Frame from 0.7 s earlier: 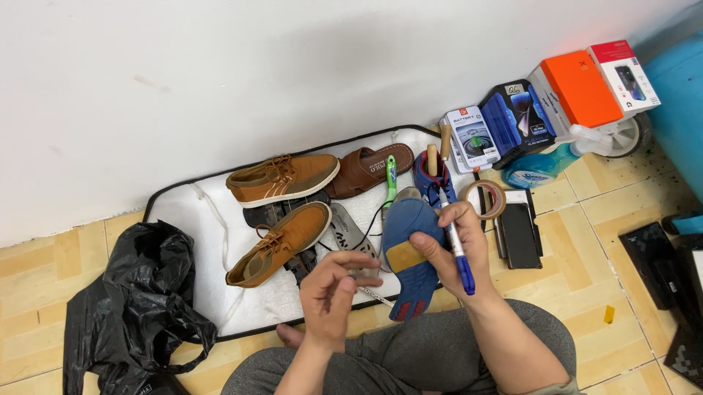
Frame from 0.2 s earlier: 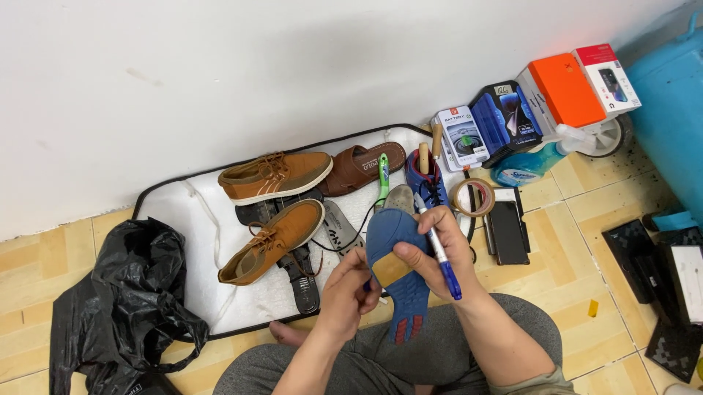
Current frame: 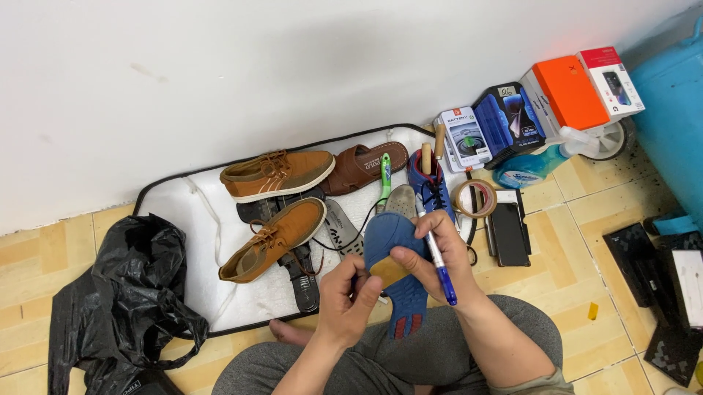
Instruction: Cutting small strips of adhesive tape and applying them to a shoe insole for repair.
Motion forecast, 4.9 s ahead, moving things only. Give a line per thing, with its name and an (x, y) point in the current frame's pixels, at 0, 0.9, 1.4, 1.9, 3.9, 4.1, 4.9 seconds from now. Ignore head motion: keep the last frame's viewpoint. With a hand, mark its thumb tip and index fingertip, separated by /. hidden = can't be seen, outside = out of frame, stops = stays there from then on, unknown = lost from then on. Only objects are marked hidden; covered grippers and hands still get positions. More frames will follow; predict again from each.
blue shoe insole with tan tape patch: (399, 274) (388, 279) (391, 281) (392, 284) (378, 291) (381, 292) (387, 292)
blue and white pen: (437, 258) (480, 254) (447, 304) (448, 303) hidden hidden (457, 289)
left hand: (371, 276)/(371, 282) (384, 281)/(393, 279) (383, 290)/(396, 281) (381, 293)/(398, 278) (362, 298)/(381, 281) (364, 298)/(383, 275) (368, 299)/(381, 273)
right hand: (395, 256)/(418, 239) (471, 234)/(468, 223) (426, 302)/(401, 296) (422, 291)/(407, 296) unknown

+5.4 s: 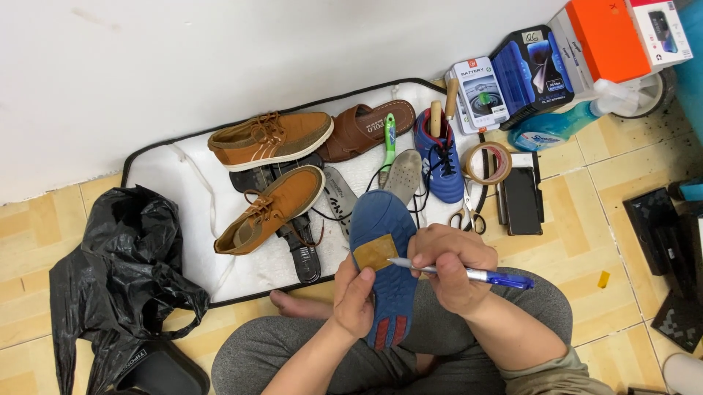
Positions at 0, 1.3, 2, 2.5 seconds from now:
blue and white pen: (461, 273) (448, 294) (446, 293) (434, 299)
left hand: (366, 275)/(379, 246) (376, 284)/(393, 270) stops
right hand: (444, 257)/(418, 265) (419, 280)/(411, 288) (419, 277)/(411, 285) (417, 321)/(387, 289)

